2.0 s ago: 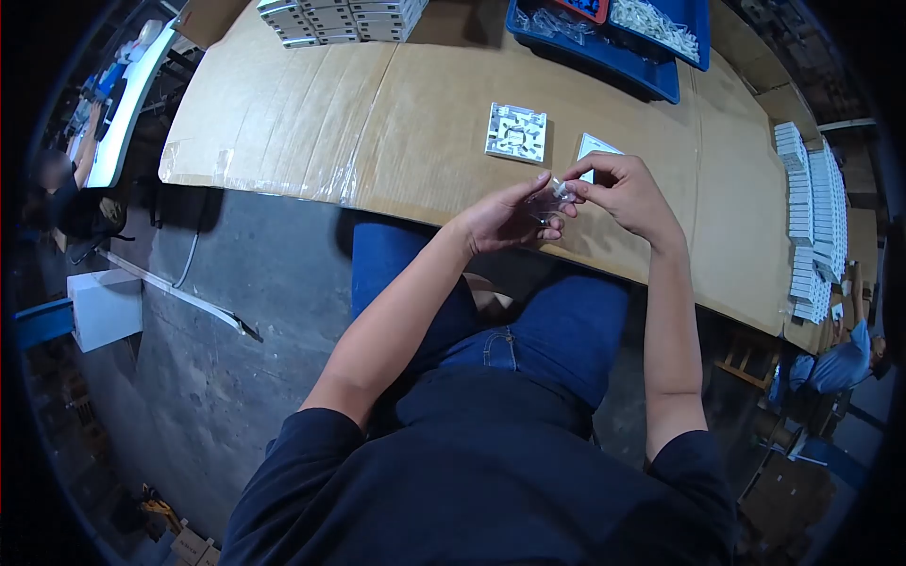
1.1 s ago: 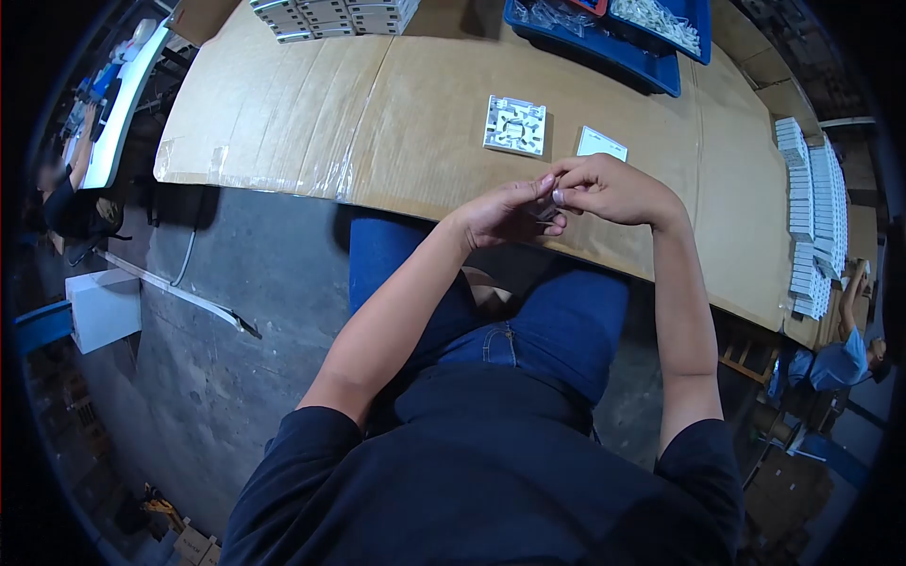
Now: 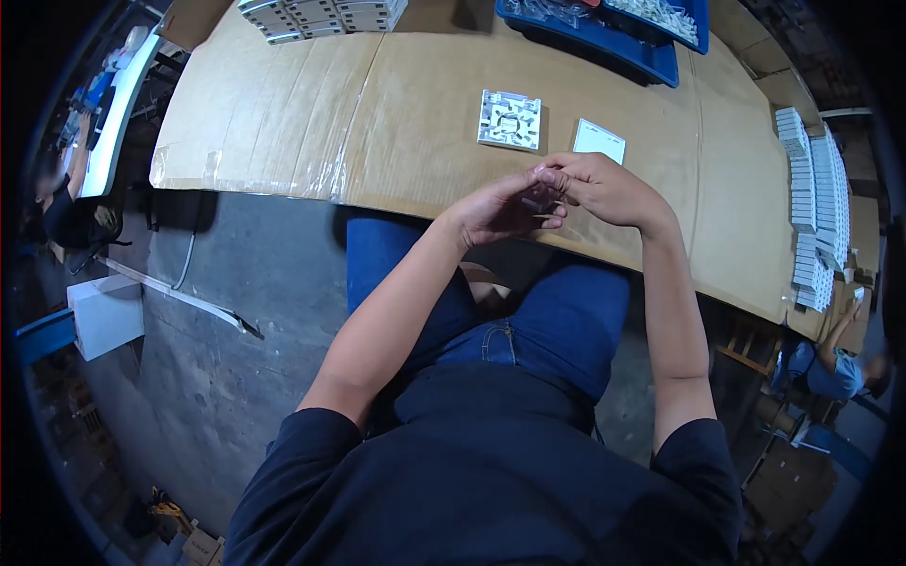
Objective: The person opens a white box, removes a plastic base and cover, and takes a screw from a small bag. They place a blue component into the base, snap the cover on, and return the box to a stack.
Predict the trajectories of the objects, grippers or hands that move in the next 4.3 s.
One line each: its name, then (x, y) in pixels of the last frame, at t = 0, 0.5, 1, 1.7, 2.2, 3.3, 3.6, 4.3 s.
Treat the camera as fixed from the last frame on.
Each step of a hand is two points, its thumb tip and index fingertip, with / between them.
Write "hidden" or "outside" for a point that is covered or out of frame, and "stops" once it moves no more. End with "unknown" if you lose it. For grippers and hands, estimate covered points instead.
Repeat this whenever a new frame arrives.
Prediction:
small clear plastic bag: (538, 198) (543, 188) (545, 186) (549, 183) (551, 181) (543, 185) stops
left hand: (540, 165)/(559, 185) (535, 153)/(576, 182) (535, 152)/(577, 180) (541, 148)/(580, 180) (543, 149)/(582, 180) (534, 151)/(567, 181) (535, 157)/(567, 182) (532, 160)/(559, 183)
right hand: (543, 173)/(538, 186) (572, 140)/(557, 143) (667, 41)/(666, 36) (662, 4)/outside (654, 0)/outside (580, 171)/(574, 164) (570, 179)/(564, 173) (553, 178)/(547, 185)

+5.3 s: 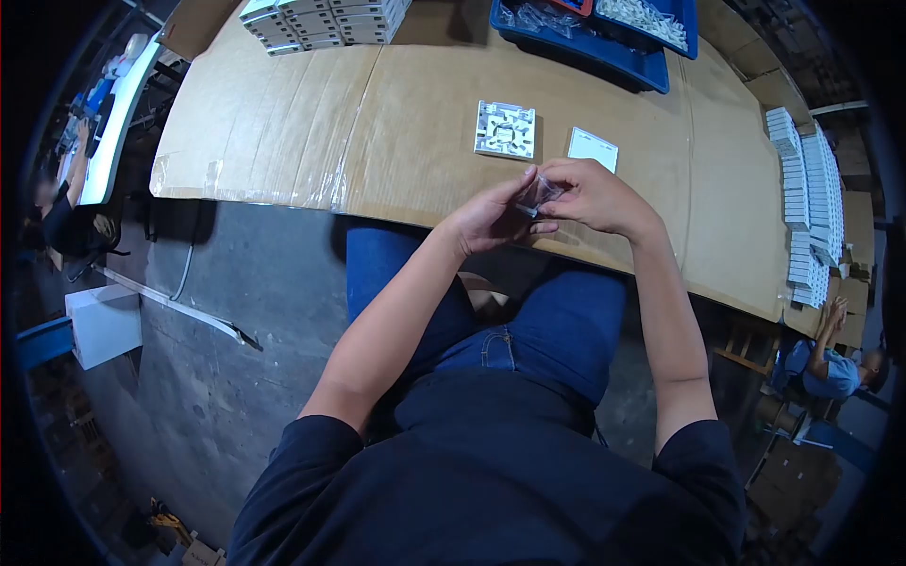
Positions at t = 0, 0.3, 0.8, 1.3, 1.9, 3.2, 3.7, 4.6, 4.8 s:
white wall plug: hidden hidden hidden hidden hidden hidden (638, 17) (593, 141) (568, 176)
right hand: (552, 211)/(544, 197) (550, 205)/(541, 190) (541, 197)/(540, 196) (531, 180)/(531, 197) (589, 99)/(580, 104) (655, 13)/(658, 13) (641, 19)/(635, 14) (598, 142)/(598, 135) (575, 175)/(576, 170)

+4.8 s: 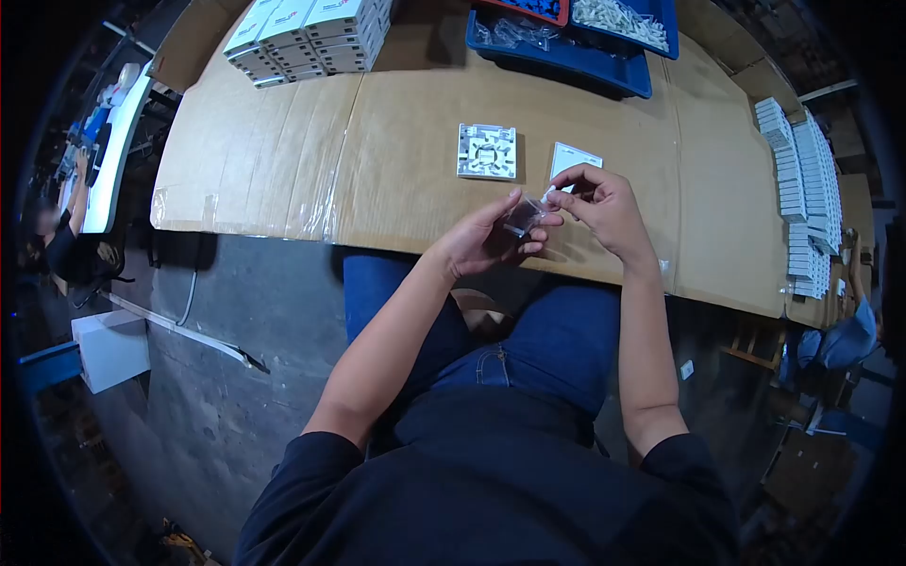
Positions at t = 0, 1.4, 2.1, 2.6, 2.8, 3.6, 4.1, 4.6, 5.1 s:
thin translucent plastic stick: hidden hidden hidden hidden hidden hidden (645, 34) (745, 95) (736, 138)
left hand: (516, 187)/(553, 215) (512, 194)/(541, 210) (512, 193)/(540, 208) (511, 188)/(550, 206) (512, 187)/(551, 205) (517, 184)/(555, 203) (514, 186)/(552, 204) (498, 184)/(535, 194) (493, 180)/(553, 183)
right hand: (554, 195)/(555, 189) (521, 205)/(511, 211) (523, 204)/(513, 210) (588, 96)/(581, 95) (608, 52)/(607, 48) (606, 20)/(608, 21) (645, 31)/(644, 33) (758, 127)/(745, 115) (749, 181)/(736, 173)

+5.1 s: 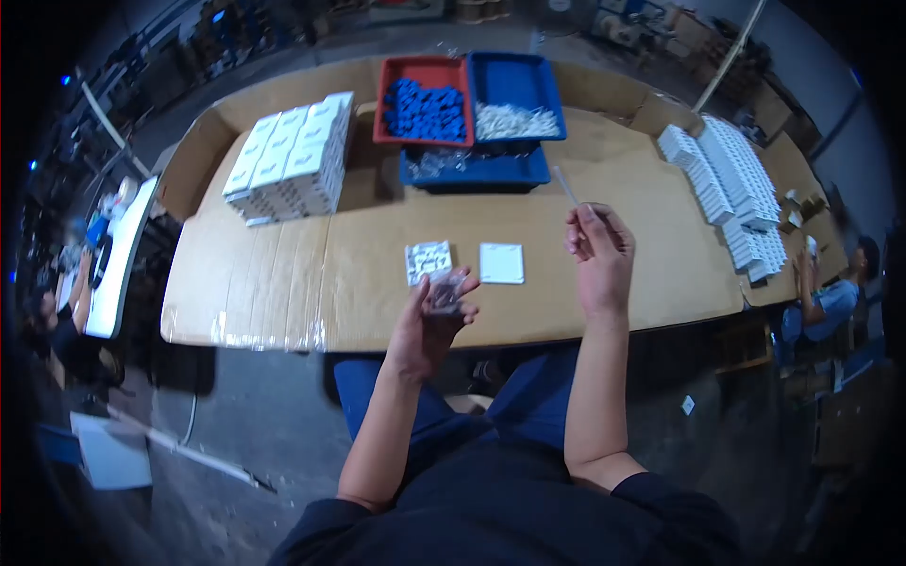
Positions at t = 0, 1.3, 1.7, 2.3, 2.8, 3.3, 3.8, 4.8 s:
small clear plastic bag: (444, 293) (465, 313) (464, 303) (454, 295) (449, 294) (446, 299) stops
left hand: (419, 276)/(462, 269) (449, 295)/(475, 301) (460, 307)/(481, 309) (437, 295)/(437, 291) stops
right hand: (586, 210)/(574, 210) (473, 307)/(470, 304) (478, 304)/(474, 294) (455, 291)/(452, 269) (457, 286)/(454, 280) stops

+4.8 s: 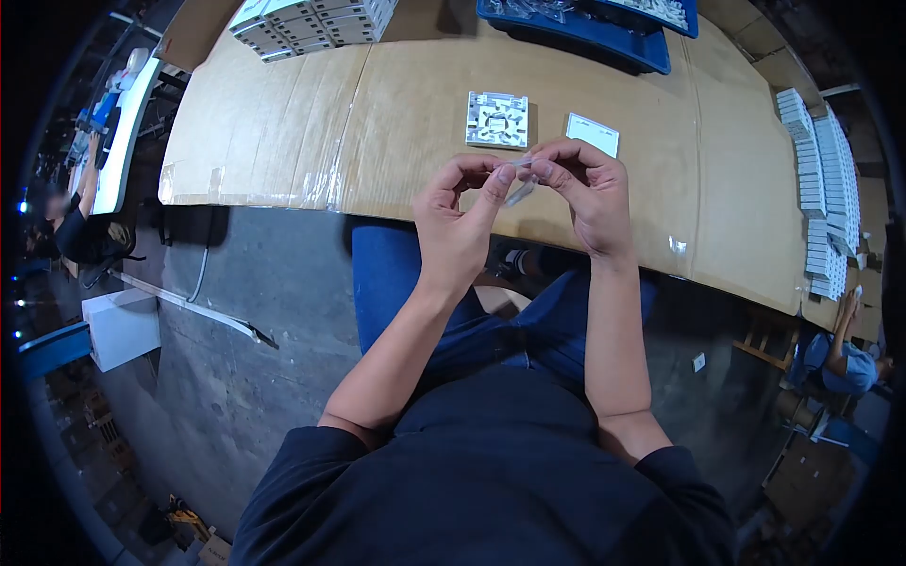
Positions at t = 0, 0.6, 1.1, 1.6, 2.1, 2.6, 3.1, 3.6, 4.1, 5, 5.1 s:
right hand: (540, 166)/(536, 157) (534, 167)/(529, 161) (524, 169)/(521, 164) (522, 174)/(519, 170) (543, 181)/(537, 168) (537, 187)/(535, 172) (535, 178)/(541, 170) (534, 181)/(535, 170) stops

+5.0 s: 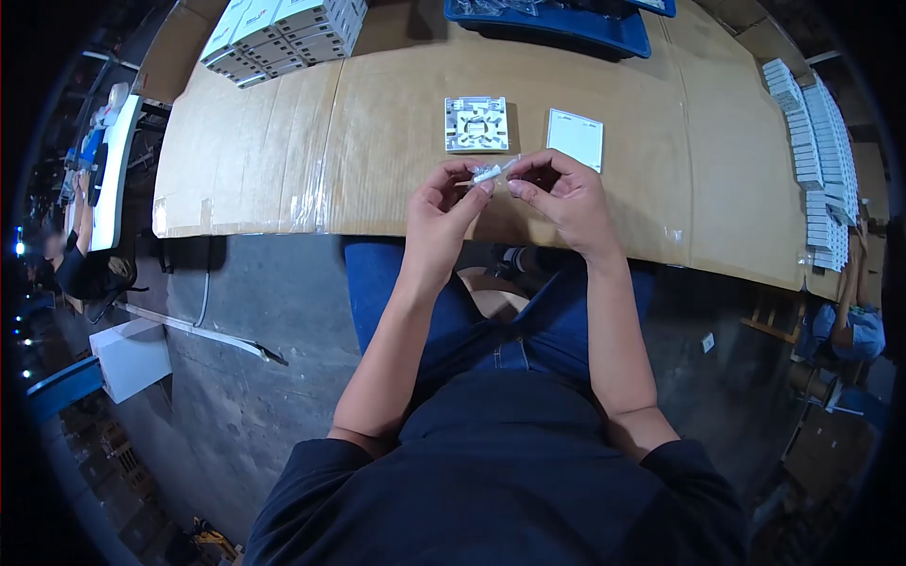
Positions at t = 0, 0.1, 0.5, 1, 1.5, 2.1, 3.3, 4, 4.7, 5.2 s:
small clear plastic bag: (490, 174) (492, 172) (488, 175) (493, 174) (482, 128) (472, 123) (475, 129) (489, 128) stops
left hand: (484, 186)/(482, 167) (483, 181)/(483, 163) (480, 181)/(477, 158) (487, 189)/(482, 164) (464, 138)/(463, 123) (452, 121)/(452, 114) (456, 151)/(454, 131) (486, 160)/(454, 90) (481, 139)/(447, 84) (477, 133)/(446, 86)
right hand: (516, 186)/(513, 172) (515, 187)/(512, 171) (514, 187)/(512, 168) (513, 184)/(508, 158) (504, 132)/(500, 121) (491, 134)/(494, 129) (500, 133)/(503, 133) (597, 124)/(595, 114) outside outside

